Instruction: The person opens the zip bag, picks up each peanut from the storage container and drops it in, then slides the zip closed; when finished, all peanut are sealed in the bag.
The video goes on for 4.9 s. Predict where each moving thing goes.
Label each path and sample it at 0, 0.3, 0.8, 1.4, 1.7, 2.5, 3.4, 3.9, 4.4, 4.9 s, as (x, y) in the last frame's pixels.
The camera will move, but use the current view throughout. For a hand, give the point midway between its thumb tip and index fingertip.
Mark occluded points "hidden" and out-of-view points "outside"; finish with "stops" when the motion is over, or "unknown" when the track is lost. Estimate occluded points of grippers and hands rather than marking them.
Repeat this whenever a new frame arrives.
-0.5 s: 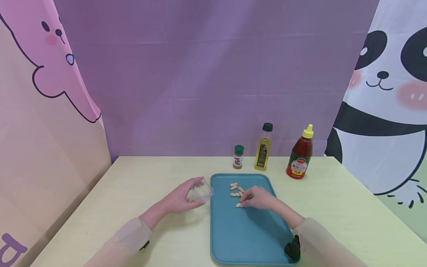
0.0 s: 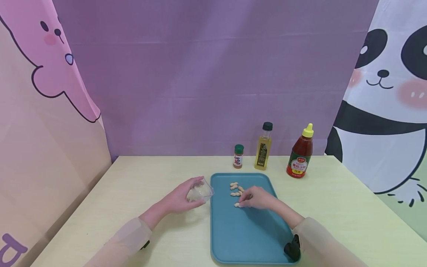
peanut in shell: (238, 205) (238, 205) (234, 201) (218, 187) (211, 187) hidden hidden hidden hidden hidden
right hand: (246, 202) (246, 203) (242, 198) (227, 186) (219, 186) (219, 188) (239, 182) (244, 187) (243, 191) (241, 196)

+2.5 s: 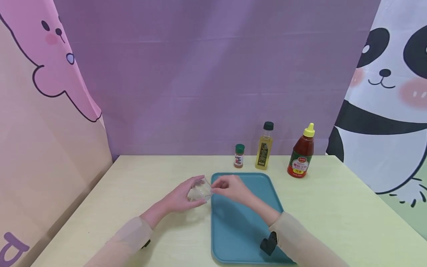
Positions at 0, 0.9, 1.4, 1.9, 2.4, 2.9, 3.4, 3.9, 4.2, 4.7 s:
peanut in shell: (235, 194) (235, 194) (235, 194) (235, 195) (233, 198) (232, 201) (233, 204) (231, 196) (225, 190) (214, 187)
right hand: (220, 188) (240, 182) (245, 186) (244, 191) (242, 195) (241, 198) (241, 201) (240, 195) (233, 189) (222, 186)

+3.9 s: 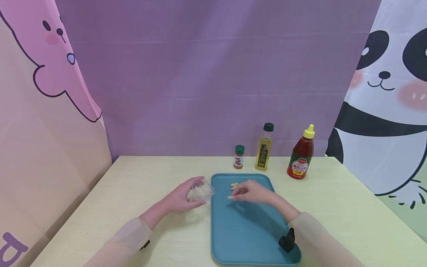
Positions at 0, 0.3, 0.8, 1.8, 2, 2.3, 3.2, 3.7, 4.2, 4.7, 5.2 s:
peanut in shell: (231, 197) (225, 191) (214, 188) hidden hidden hidden hidden hidden hidden hidden hidden
peanut in shell: (242, 194) (242, 194) (242, 194) (242, 194) (242, 194) (242, 194) (241, 195) (241, 196) (239, 197) (238, 196) (230, 187)
right hand: (240, 195) (233, 189) (222, 187) (221, 187) (226, 185) (236, 182) (248, 191) (248, 190) (247, 195) (246, 194) (237, 186)

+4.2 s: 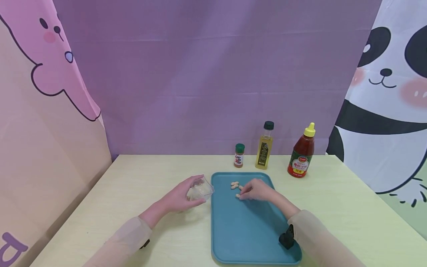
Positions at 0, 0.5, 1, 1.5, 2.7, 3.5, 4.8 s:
peanut in shell: (239, 196) (239, 195) (230, 185) (214, 186) hidden hidden hidden
right hand: (247, 194) (247, 193) (238, 184) (223, 185) (231, 177) (248, 179) (247, 190)

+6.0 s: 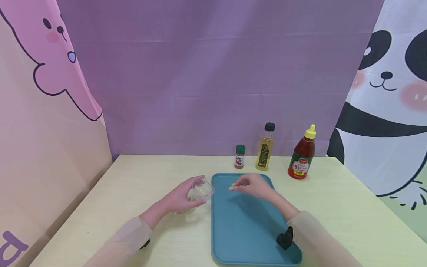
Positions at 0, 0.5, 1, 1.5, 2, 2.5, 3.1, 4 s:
peanut in shell: (233, 188) (220, 184) (211, 187) hidden hidden hidden hidden hidden
right hand: (240, 186) (228, 183) (219, 185) (220, 185) (229, 178) (239, 178) (240, 183) (244, 188)

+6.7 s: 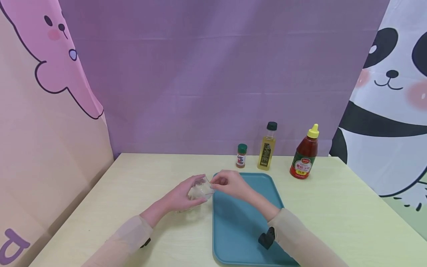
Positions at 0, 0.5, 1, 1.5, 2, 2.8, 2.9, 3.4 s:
right hand: (219, 183) (221, 182) (233, 175) (242, 174) (244, 179) (244, 186) stops

